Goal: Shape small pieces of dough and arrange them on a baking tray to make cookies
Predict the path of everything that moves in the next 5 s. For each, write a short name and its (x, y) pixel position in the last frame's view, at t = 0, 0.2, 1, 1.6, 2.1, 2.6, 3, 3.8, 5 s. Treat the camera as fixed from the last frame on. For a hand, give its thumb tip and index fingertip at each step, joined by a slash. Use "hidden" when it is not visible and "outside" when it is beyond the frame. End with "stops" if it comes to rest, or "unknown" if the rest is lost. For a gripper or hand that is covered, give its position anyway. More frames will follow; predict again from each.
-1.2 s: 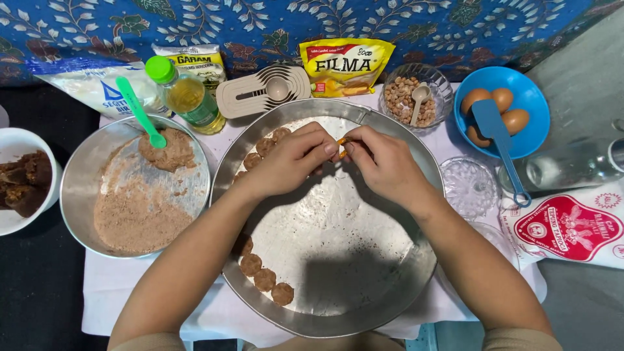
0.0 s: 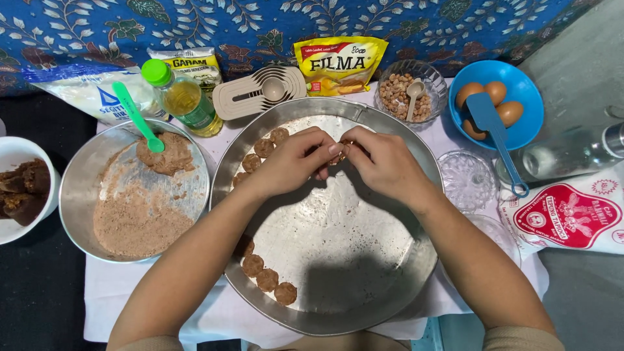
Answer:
orange ring cookie cutter: (339, 152) (340, 155) (343, 151) (345, 149) (347, 144) (348, 135) (350, 134) (348, 133) (341, 145)
left hand: (336, 147)/(334, 162) (336, 149)/(334, 163) (338, 146)/(337, 156) (333, 149)/(334, 149) (334, 161)/(331, 156) (345, 177)/(337, 186) (341, 186)/(344, 181) (368, 236)/(375, 210) (328, 140)/(325, 131)
right hand: (346, 149)/(342, 143) (344, 153)/(337, 141) (348, 149)/(347, 148) (350, 141)/(354, 149) (353, 137)/(353, 137) (355, 129)/(355, 131) (352, 142)/(356, 140) (352, 136)/(354, 134) (349, 142)/(349, 144)

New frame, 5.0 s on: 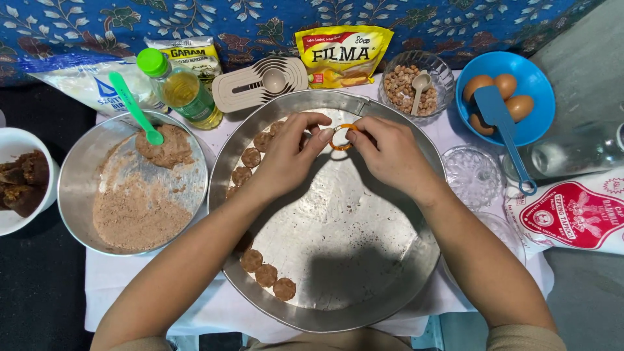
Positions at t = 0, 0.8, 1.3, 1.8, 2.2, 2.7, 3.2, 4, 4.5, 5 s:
orange ring cookie cutter: (343, 137) (341, 144) (341, 142) (341, 151) (342, 146) (344, 145) (339, 154) (339, 152) (334, 160) (350, 151)
left hand: (329, 132)/(327, 122) (330, 138)/(335, 147) (334, 139)/(337, 150) (335, 145)/(336, 154) (333, 142)/(336, 150) (331, 140)/(337, 152) (333, 144)/(333, 155) (334, 146)/(331, 155) (333, 151)/(329, 160) (327, 146)/(323, 152)
right hand: (351, 134)/(351, 136) (351, 142)/(347, 144) (350, 142)/(347, 141) (351, 148)/(348, 147) (349, 145)/(351, 151) (349, 141)/(347, 139) (347, 149)/(341, 139) (352, 150)/(349, 150) (346, 157)/(347, 161) (360, 143)/(359, 146)

